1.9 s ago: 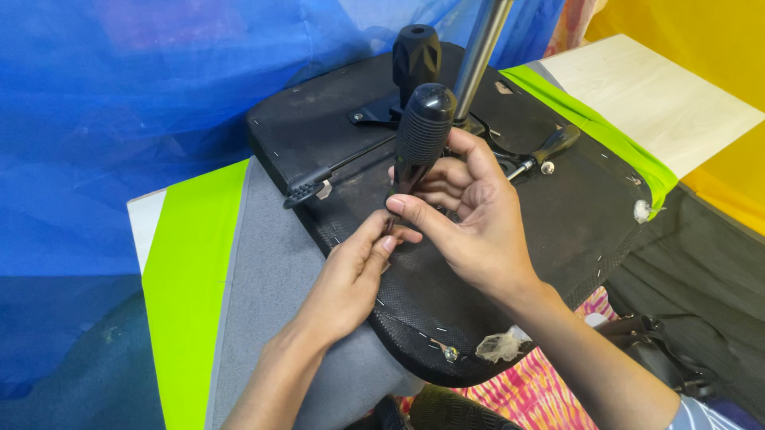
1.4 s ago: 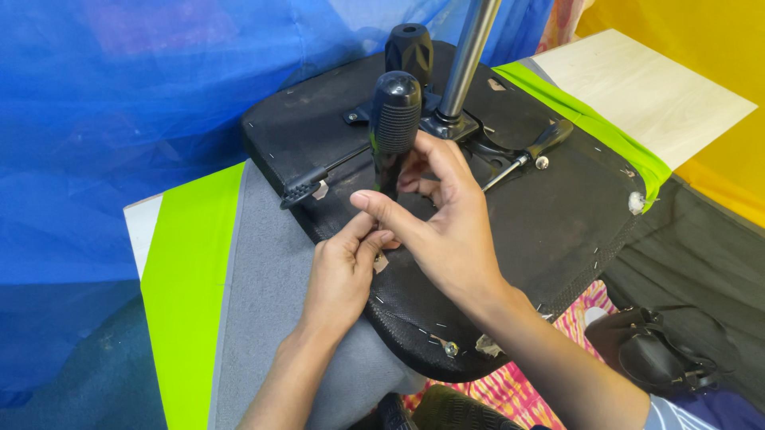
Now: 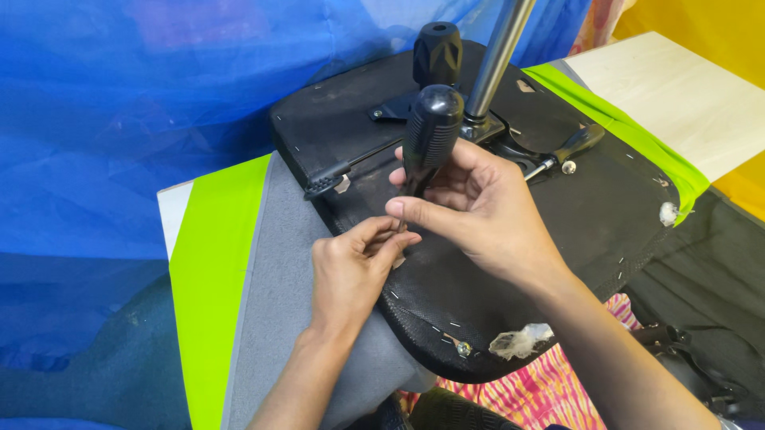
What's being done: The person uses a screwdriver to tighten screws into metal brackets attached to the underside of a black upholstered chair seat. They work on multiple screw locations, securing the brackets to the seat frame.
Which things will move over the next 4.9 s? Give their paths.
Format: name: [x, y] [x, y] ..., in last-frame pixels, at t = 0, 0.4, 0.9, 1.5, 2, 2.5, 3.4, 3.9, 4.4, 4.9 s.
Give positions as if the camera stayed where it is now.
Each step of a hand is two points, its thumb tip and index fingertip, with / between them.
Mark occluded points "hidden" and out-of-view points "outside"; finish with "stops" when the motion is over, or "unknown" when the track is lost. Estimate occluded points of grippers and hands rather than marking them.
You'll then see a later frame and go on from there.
large screwdriver with ribbed black handle: [422, 161] [402, 185] [423, 156] [429, 137] [403, 157] [454, 162] [450, 171] [444, 167] [404, 165] [413, 147]
left hand: [409, 236]/[401, 223] [408, 243]/[396, 233] [407, 230]/[412, 216] [404, 231]/[411, 200] [403, 230]/[401, 223] [408, 240]/[422, 222] [408, 245]/[413, 236] [401, 252]/[414, 246] [398, 253]/[401, 240] [397, 235]/[417, 233]
right hand: [400, 210]/[402, 159] [397, 224]/[397, 181] [397, 203]/[397, 161] [409, 191]/[405, 153] [408, 199]/[399, 167] [414, 205]/[425, 173] [393, 212]/[424, 149] [400, 205]/[415, 124] [390, 202]/[412, 148] [401, 187]/[396, 137]

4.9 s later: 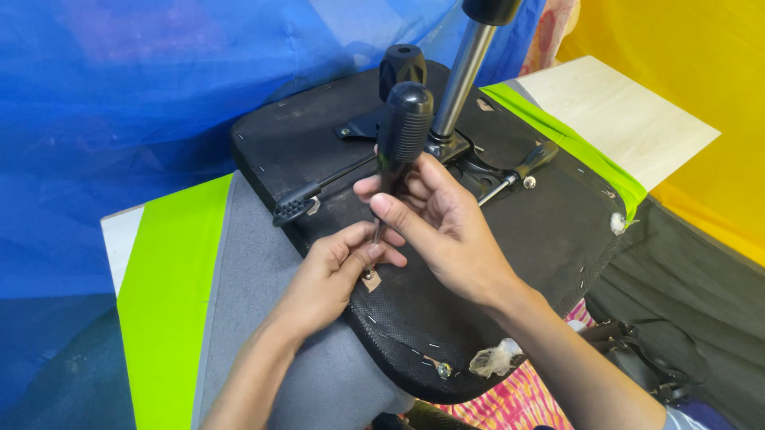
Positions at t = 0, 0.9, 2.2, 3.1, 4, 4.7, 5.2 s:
large screwdriver with ribbed black handle: [396, 159] [385, 155] [394, 168] [412, 161] [406, 172] [398, 159] [390, 151]
left hand: [381, 246]/[399, 243] [365, 245]/[380, 243] [380, 248]/[390, 240] [386, 242]/[393, 217] [389, 252]/[395, 248] [393, 255]/[402, 250] [397, 255]/[398, 252]
right hand: [388, 199]/[380, 150] [368, 212]/[365, 176] [371, 203]/[404, 179] [384, 203]/[405, 141] [388, 211]/[399, 187] [396, 203]/[403, 181] [403, 209]/[409, 142]

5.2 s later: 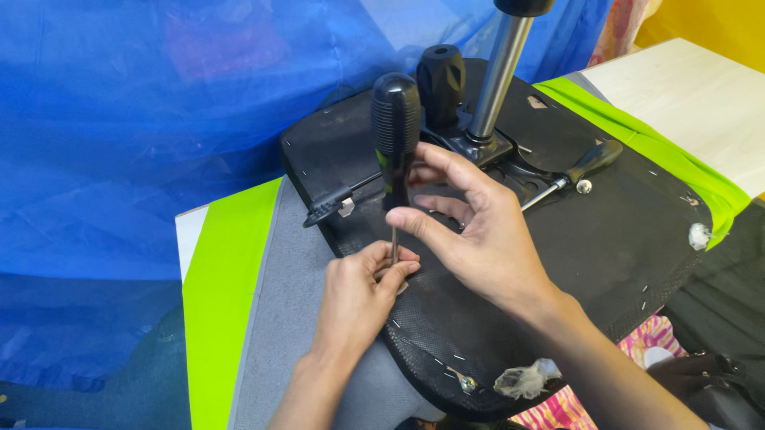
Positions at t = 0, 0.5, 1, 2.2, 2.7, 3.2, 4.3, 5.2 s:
large screwdriver with ribbed black handle: [396, 158] [403, 156] [384, 159] [443, 164] [419, 154] [447, 166] [406, 160] [378, 160]
left hand: [409, 263]/[413, 260] [397, 256]/[409, 258] [396, 256]/[394, 258] [408, 265]/[420, 260] [398, 244]/[424, 240] [406, 252]/[413, 250] [400, 253]/[408, 255] [403, 254]/[411, 256]
right hand: [401, 218]/[410, 149] [393, 209]/[393, 150] [386, 214]/[379, 171] [394, 202]/[399, 171] [393, 210]/[400, 160] [395, 205]/[402, 181] [381, 213]/[386, 187] [401, 203]/[384, 175]

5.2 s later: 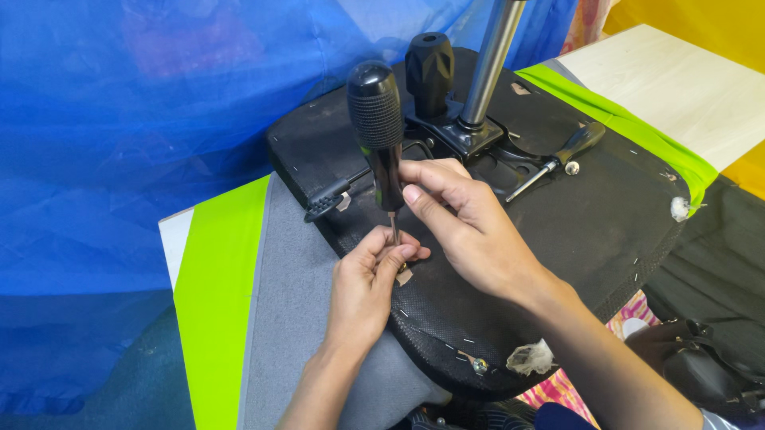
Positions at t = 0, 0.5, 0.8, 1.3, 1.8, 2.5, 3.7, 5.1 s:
large screwdriver with ribbed black handle: [382, 152] [397, 146] [403, 161] [416, 150] [414, 160] [433, 164] [423, 161] [409, 176]
left hand: [409, 246]/[417, 247] [407, 244]/[414, 221] [404, 245]/[419, 242] [428, 246]/[427, 219] [418, 241]/[427, 240] [421, 260]/[432, 256] [422, 252]/[430, 245] [423, 257]/[415, 237]
right hand: [411, 194]/[391, 167] [401, 207]/[393, 151] [399, 225]/[395, 168] [420, 210]/[411, 157] [412, 214]/[413, 174] [424, 196]/[409, 142] [410, 202]/[404, 157] [409, 216]/[410, 157]

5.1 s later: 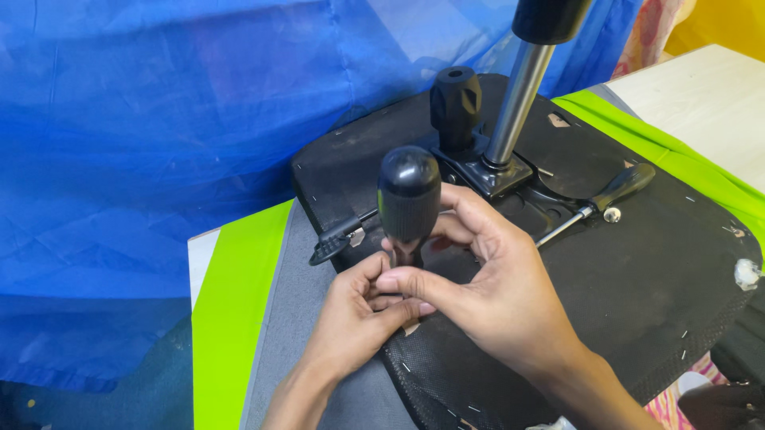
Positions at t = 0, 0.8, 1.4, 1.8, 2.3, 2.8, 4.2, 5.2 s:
large screwdriver with ribbed black handle: [408, 225] [401, 199] [426, 196] [413, 188] [400, 186] [409, 201] [434, 209] [420, 202]
left hand: [423, 306]/[416, 283] [425, 309]/[423, 299] [412, 287]/[436, 279] [423, 290]/[431, 280] [425, 288]/[447, 283] [435, 292]/[439, 295] [426, 301]/[430, 295] [412, 297]/[419, 283]
right hand: [394, 280]/[401, 214] [389, 261]/[387, 211] [398, 246]/[397, 202] [396, 257]/[405, 188] [406, 245]/[404, 193] [390, 256]/[405, 194] [390, 268]/[393, 204] [387, 269]/[388, 239]

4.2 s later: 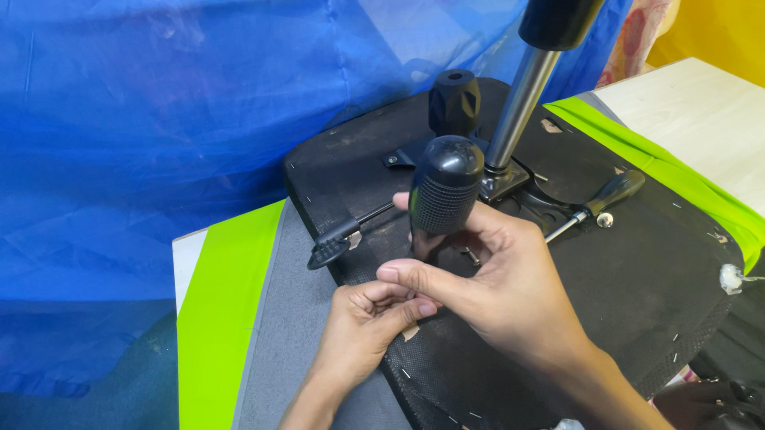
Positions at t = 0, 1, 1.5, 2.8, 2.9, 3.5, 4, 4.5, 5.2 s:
large screwdriver with ribbed black handle: [438, 213] [424, 206] [428, 197] [434, 247] [435, 240] [477, 191] [456, 198] [412, 219] [408, 213]
left hand: [426, 306]/[429, 299] [412, 301]/[420, 287] [421, 304]/[443, 283] [419, 316]/[424, 309] [419, 316]/[424, 307] [408, 323]/[412, 288] [423, 332]/[412, 294] [410, 322]/[405, 291] [405, 324]/[406, 293]
right hand: [397, 272]/[400, 207] [395, 273]/[396, 243] [411, 269]/[403, 218] [378, 278]/[391, 252] [383, 278]/[393, 256] [424, 236]/[427, 223] [407, 255]/[413, 230] [397, 280]/[391, 205] [390, 277]/[414, 188]

